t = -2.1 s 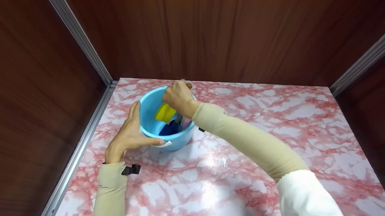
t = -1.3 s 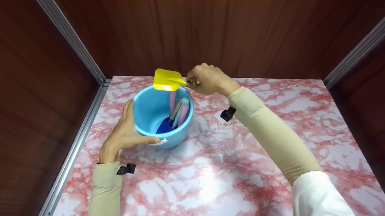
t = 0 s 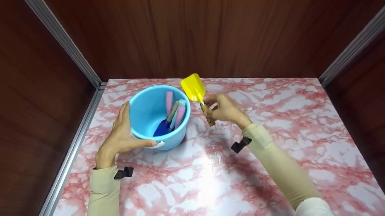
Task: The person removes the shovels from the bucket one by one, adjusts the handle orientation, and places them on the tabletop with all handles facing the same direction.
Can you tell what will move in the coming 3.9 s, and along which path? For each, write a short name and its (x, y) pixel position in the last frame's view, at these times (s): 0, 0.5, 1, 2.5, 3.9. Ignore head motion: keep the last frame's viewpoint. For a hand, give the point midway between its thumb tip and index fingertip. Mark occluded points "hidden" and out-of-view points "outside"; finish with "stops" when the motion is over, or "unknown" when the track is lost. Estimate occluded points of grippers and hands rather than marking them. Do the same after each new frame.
yellow shovel with wooden handle: (200, 100) (202, 117) (202, 127) (201, 133) (200, 134)
right hand: (206, 109) (206, 122) (205, 131) (206, 131) (175, 117)

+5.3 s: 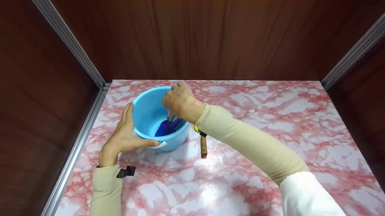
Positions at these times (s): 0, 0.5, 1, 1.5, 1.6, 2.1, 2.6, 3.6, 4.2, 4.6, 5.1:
purple shovel with pink handle: (172, 116) (176, 103) (187, 103) (198, 107) (201, 109) (212, 120) (217, 124) (220, 133) (219, 134) (219, 134) (217, 137)
right hand: (175, 110) (189, 99) (196, 106) (206, 114) (209, 117) (215, 131) (219, 134) (221, 139) (220, 140) (222, 139) (218, 123)

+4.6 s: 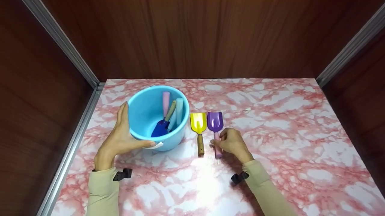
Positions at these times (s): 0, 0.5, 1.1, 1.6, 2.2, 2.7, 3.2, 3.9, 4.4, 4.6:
blue pointed trowel with wooden handle: (166, 121) (166, 121) (166, 121) (166, 121) (163, 123) (163, 124) (162, 123) (162, 110) (170, 102) (174, 103)
right hand: (219, 138) (215, 122) (177, 104) (169, 114) (169, 118) (168, 117) (167, 115) (169, 100) (180, 101) (183, 103)

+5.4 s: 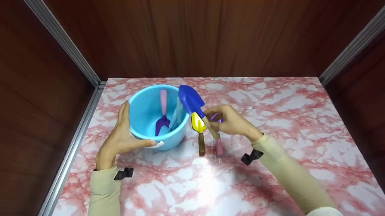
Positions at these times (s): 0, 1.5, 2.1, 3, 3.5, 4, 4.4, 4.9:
blue pointed trowel with wooden handle: (200, 113) (230, 129) (232, 133) (232, 134) (232, 134) (224, 134) stops
right hand: (208, 119) (233, 135) (236, 136) (237, 137) (238, 137) (230, 115) (199, 98) (167, 98)

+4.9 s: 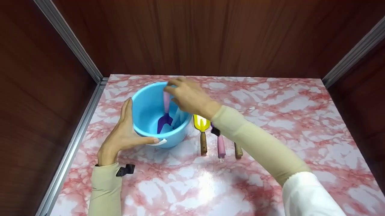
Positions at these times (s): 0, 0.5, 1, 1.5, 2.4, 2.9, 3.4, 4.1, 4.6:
purple shovel with pink handle: (167, 113) (167, 113) (165, 116) (165, 114) (164, 101) (162, 96) (174, 86) (206, 86) (223, 100)
right hand: (170, 95) (168, 106) (169, 110) (172, 107) (168, 96) (168, 91) (180, 88) (211, 92) (226, 103)

